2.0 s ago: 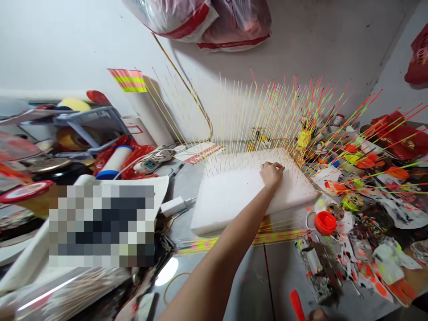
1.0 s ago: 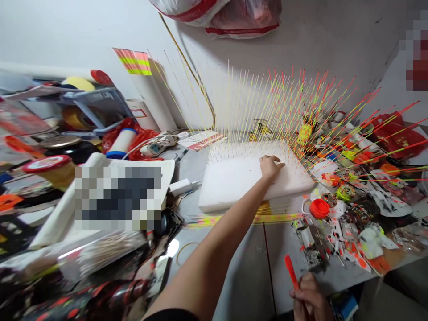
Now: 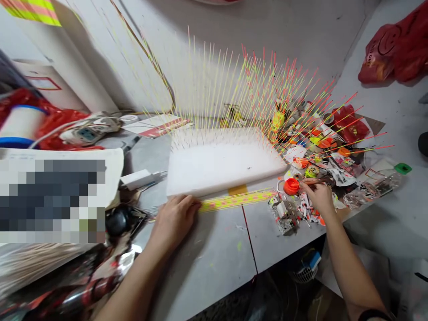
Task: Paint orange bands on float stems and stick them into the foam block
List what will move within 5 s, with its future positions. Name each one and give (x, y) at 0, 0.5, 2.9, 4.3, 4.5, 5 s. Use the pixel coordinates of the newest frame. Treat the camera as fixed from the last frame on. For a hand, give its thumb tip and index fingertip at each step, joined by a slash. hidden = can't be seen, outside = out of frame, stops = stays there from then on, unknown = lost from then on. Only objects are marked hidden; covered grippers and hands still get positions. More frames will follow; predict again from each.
orange-tipped paintbrush: (314, 185) (313, 184) hidden (304, 242) stops
thin banded float stem: hidden hidden (214, 240) (229, 230) stops
left hand: (197, 203)/(198, 207) (200, 202)/(204, 205) (195, 252)/(206, 248) (206, 242)/(214, 238) stops

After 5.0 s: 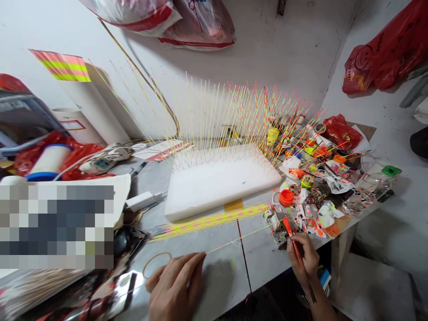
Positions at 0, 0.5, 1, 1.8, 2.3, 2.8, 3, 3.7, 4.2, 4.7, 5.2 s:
orange-tipped paintbrush: (298, 255) (303, 254) (286, 267) (287, 264) (277, 270) (275, 269) (276, 269) (277, 269) (267, 279) (265, 276) (280, 270)
thin banded float stem: (221, 246) (222, 246) (219, 248) (219, 249) (217, 251) (215, 252) stops
right hand: (292, 241)/(290, 241) (296, 241)/(296, 241) (281, 251)/(278, 251) (281, 249)/(280, 248) (272, 259)/(269, 259) (271, 257)/(268, 256) (271, 255)/(268, 255) (271, 256)/(269, 256) (263, 267)/(259, 269) (260, 262)/(257, 262) (274, 261)/(273, 259)

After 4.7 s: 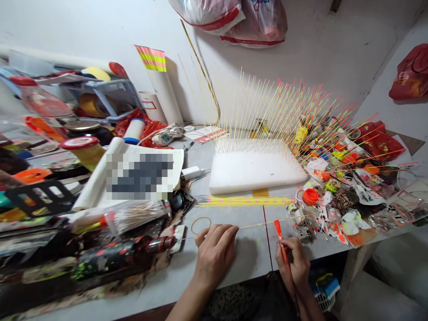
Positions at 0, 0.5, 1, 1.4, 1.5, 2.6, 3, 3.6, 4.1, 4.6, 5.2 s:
orange-tipped paintbrush: (286, 259) (301, 257) (332, 187) (336, 189) (337, 189) (277, 269) (274, 265) (274, 263) (274, 263) (268, 271) (263, 267)
right hand: (282, 245)/(279, 245) (296, 248)/(295, 246) (316, 184)/(318, 192) (322, 187)/(326, 195) (323, 187)/(326, 195) (274, 260)/(272, 259) (271, 254)/(268, 251) (270, 252)/(268, 249) (270, 250)/(268, 248) (265, 260)/(261, 260) (259, 254)/(256, 253)

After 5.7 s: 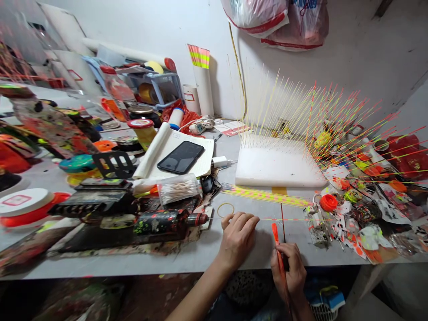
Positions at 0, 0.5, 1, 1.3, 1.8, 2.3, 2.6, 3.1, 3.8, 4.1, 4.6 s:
orange-tipped paintbrush: (281, 262) (273, 266) (279, 261) (279, 261) (269, 263) (267, 261) (269, 263) (257, 266) (257, 264) (251, 271) (243, 265)
thin banded float stem: (265, 219) (254, 219) (254, 219) (254, 219) (252, 220) (252, 220) (252, 221) (252, 221) (253, 221) (251, 221) (244, 221)
left hand: (253, 221)/(259, 222) (233, 221)/(241, 221) (235, 222)/(243, 222) (235, 222)/(243, 222) (235, 222)/(242, 222) (235, 223)/(242, 223) (235, 222)/(242, 222) (233, 223)/(242, 222) (233, 223)/(242, 223) (230, 223)/(238, 223) (221, 224)/(230, 221)
right hand: (278, 252)/(275, 250) (271, 255)/(269, 253) (276, 249)/(274, 245) (277, 250)/(275, 245) (266, 253)/(263, 250) (265, 249)/(263, 245) (266, 254)/(264, 250) (255, 254)/(250, 252) (255, 253)/(252, 250) (250, 261)/(245, 259) (243, 252)/(237, 251)

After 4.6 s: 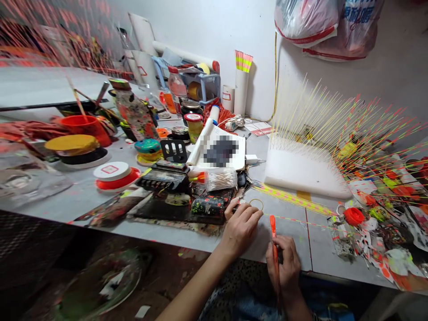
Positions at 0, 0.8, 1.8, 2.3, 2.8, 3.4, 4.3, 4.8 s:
orange-tipped paintbrush: (276, 257) (274, 260) (263, 253) (264, 260) (309, 286) (327, 255) (332, 255) (330, 262)
thin banded float stem: (276, 217) (277, 217) (272, 216) (272, 215) (295, 196) (325, 125) (332, 127) hidden
left hand: (256, 216)/(263, 215) (254, 216)/(263, 215) (248, 216)/(257, 213) (249, 216)/(258, 212) (277, 201)/(278, 201) (324, 170)/(323, 170) (323, 170)/(324, 171) (305, 214)/(309, 215)
right hand: (275, 245)/(271, 243) (273, 251)/(269, 248) (263, 242)/(258, 239) (264, 253)/(260, 249) (308, 283)/(308, 291) (324, 255)/(326, 253) (328, 250)/(328, 246) (324, 249)/(322, 245)

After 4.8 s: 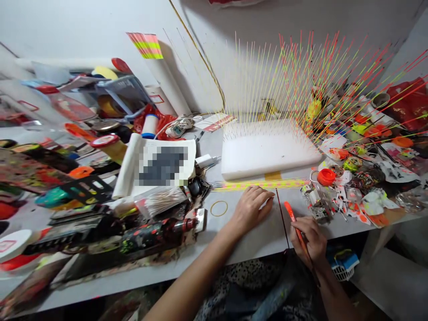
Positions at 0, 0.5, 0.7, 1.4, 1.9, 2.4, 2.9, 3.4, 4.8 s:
orange-tipped paintbrush: (301, 239) (296, 239) (296, 240) (297, 241) (302, 243) (305, 240) (303, 238) (320, 242) (358, 175)
left hand: (270, 200)/(275, 198) (276, 205)/(279, 203) (277, 206)/(279, 205) (274, 203)/(274, 205) (185, 257)/(191, 249) (128, 281)/(139, 271) (114, 300)/(125, 275) (250, 209)/(250, 209) (252, 181)/(255, 182)
right hand: (295, 227)/(291, 225) (291, 229)/(285, 227) (290, 229)/(285, 227) (291, 229)/(287, 228) (295, 234)/(292, 232) (296, 232)/(296, 233) (295, 235)/(297, 232) (313, 237)/(311, 235) (343, 172)/(342, 177)

